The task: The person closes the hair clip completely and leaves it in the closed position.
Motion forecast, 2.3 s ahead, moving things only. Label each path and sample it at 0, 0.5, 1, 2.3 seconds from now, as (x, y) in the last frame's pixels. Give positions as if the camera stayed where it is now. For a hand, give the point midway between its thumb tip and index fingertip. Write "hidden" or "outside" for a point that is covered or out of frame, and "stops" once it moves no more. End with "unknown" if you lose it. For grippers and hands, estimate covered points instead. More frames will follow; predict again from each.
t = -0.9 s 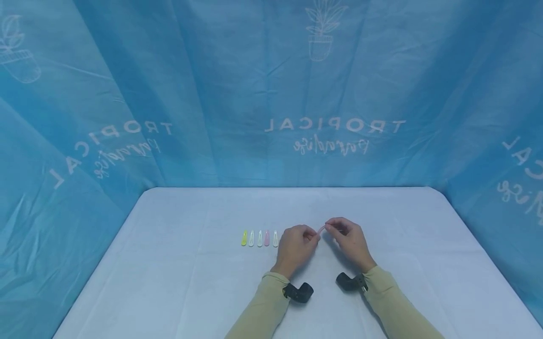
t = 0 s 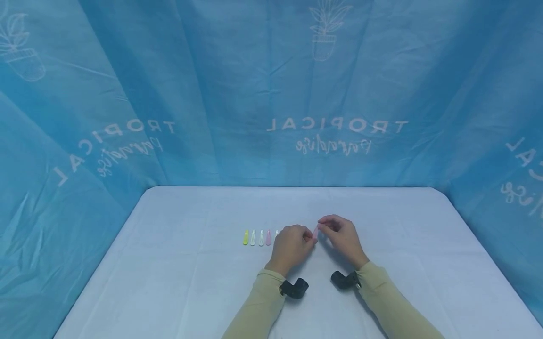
pink snap hair clip: (316, 232) (308, 231) (299, 232) (284, 236)
left hand: (315, 238) (307, 237) (301, 237) (284, 237)
right hand: (320, 224) (311, 224) (301, 226) (287, 232)

